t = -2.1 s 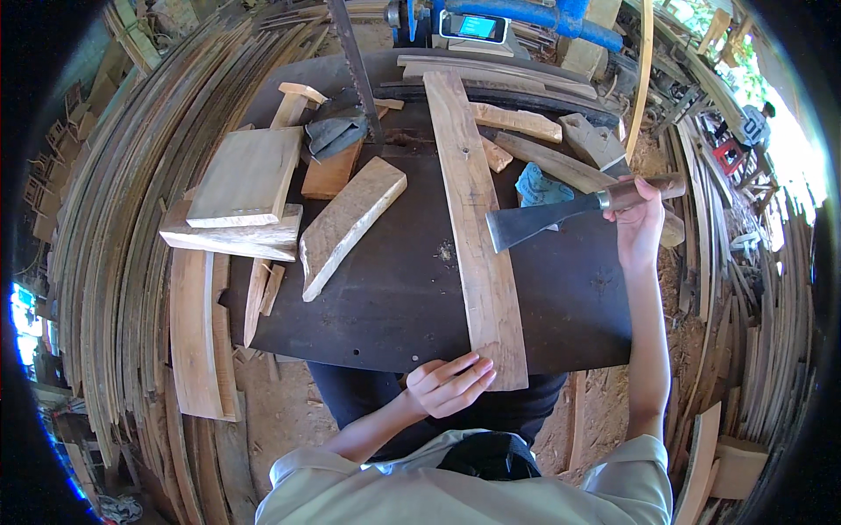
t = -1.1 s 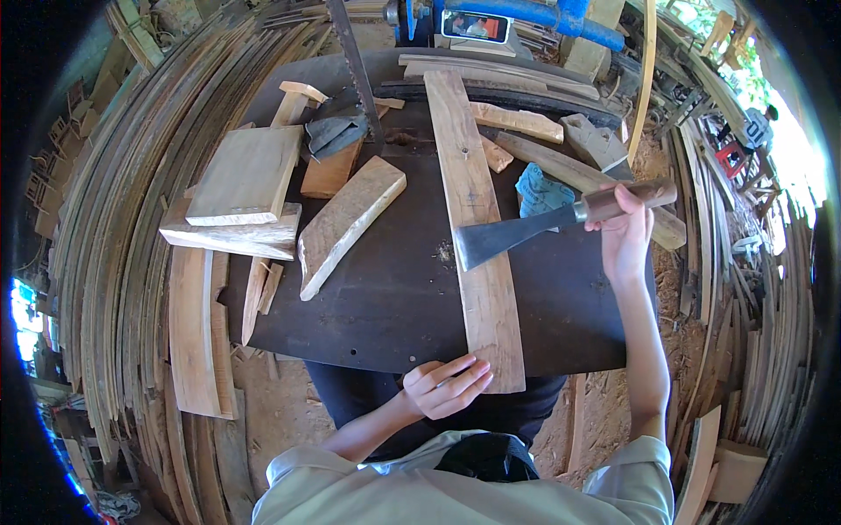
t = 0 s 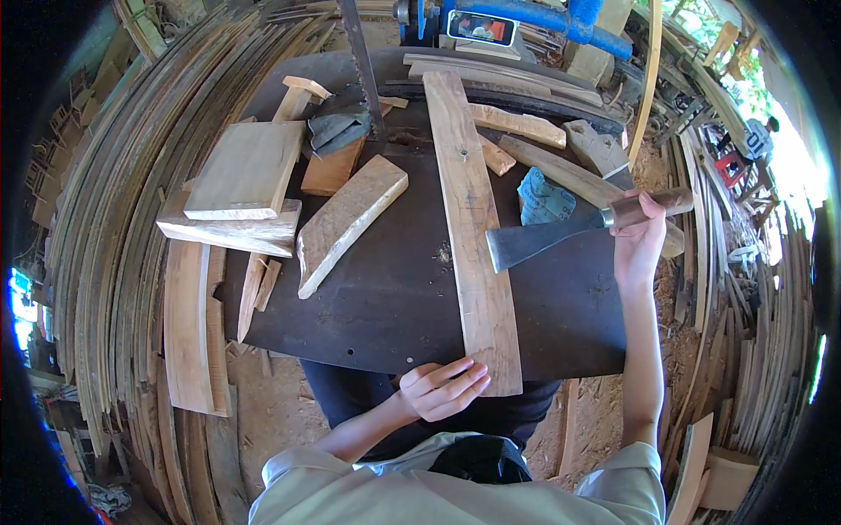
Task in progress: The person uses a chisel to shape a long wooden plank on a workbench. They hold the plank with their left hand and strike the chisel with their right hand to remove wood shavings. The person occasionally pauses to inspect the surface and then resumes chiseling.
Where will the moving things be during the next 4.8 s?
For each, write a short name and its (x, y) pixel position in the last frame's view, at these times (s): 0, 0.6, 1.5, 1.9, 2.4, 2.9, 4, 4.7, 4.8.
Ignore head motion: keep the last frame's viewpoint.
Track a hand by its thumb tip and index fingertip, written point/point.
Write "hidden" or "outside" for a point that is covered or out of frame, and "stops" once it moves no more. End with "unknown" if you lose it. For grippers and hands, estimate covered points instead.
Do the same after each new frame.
wide chisel with wooden handle: (593, 220) (596, 221) (585, 221) (583, 222) (573, 225) (588, 225) (589, 230) (577, 232) (582, 230)

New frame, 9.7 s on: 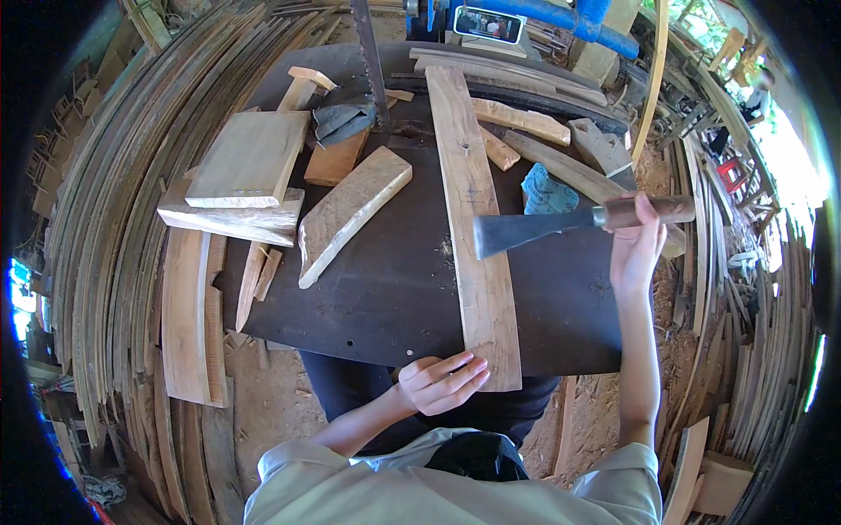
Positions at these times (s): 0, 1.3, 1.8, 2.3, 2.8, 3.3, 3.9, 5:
wide chisel with wooden handle: (585, 218) (591, 211) (594, 214) (591, 218) (589, 216) (588, 216) (590, 219) (541, 234)
left hand: (478, 376)/(484, 375) (483, 372)/(495, 369) (483, 375)/(494, 373) (483, 377)/(494, 373) (504, 391)/(505, 368) (524, 359)/(486, 300) (507, 372)/(465, 309) (503, 375)/(421, 330)
right hand: (641, 202)/(632, 194) (649, 195)/(634, 192) (646, 199)/(639, 194) (648, 202)/(640, 197) (647, 200)/(637, 195) (647, 199)/(634, 193) (652, 199)/(633, 193) (605, 217)/(600, 208)

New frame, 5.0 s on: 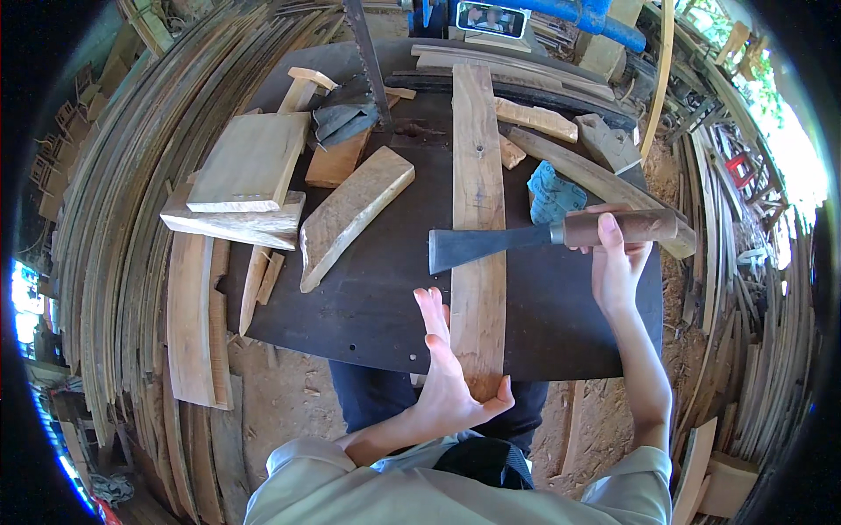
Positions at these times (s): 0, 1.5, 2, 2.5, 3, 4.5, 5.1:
wide chisel with wooden handle: (548, 235) (589, 231) (593, 235) (591, 238) (593, 236) (605, 247) (588, 246)
left hand: (508, 379)/(422, 338) (506, 380)/(435, 327) (507, 380)/(442, 323) (507, 380)/(445, 318) (509, 380)/(454, 314) unknown
right hand: (613, 217)/(608, 208) (653, 214)/(650, 205) (651, 217)/(645, 209) (651, 220)/(648, 211) (655, 218)/(653, 210) (663, 227)/(656, 221) (650, 228)/(650, 219)

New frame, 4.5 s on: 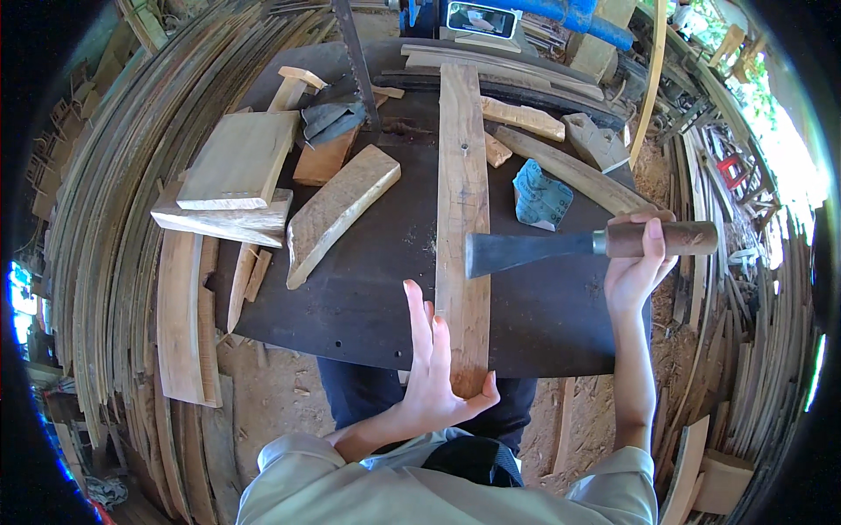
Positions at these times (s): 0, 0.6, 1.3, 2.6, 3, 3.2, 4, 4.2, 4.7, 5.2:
wide chisel with wooden handle: (590, 243) (573, 242) (565, 242) (555, 236) (559, 235) (592, 223) (583, 224) (565, 225) (563, 208) (574, 231)
long wooden plank: hidden hidden (462, 215) (463, 215) (463, 214) (462, 214) (462, 214) (462, 215) (461, 223) (457, 247)
right hand: (649, 222)/(641, 216) (635, 223)/(635, 215) (628, 222)/(624, 216) (618, 219)/(619, 207) (625, 217)/(626, 205) (652, 207)/(646, 199) (642, 209)/(636, 202) (624, 209)/(619, 201) (622, 189)/(614, 189) (631, 233)/(620, 232)

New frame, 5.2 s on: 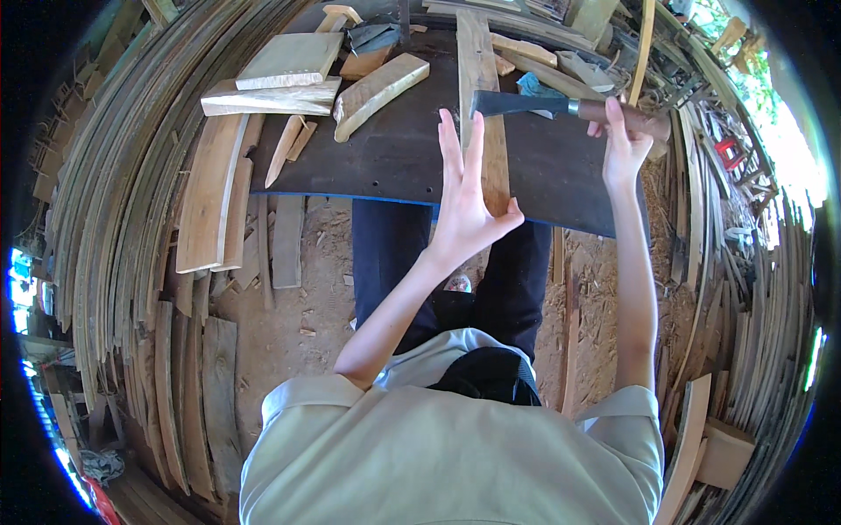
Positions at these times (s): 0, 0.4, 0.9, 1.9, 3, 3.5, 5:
wide chisel with wooden handle: (568, 106) (568, 127) (568, 135) (567, 135) (576, 191) (499, 310) (518, 279)
long wooden plank: (481, 92) (485, 97) (488, 101) (489, 102) (484, 142) (483, 156) (482, 154)
left hand: (511, 203)/(476, 114) (511, 201)/(470, 112) (508, 216)/(467, 125) (508, 214)/(475, 126) (503, 275)/(462, 195) (449, 221)/(511, 238) (448, 224)/(504, 238)
right hand: (610, 103)/(603, 108) (612, 133)/(604, 137) (613, 137)/(605, 148) (610, 138)/(602, 148) (623, 196)/(625, 199) (466, 367)/(480, 372) (503, 325)/(509, 339)

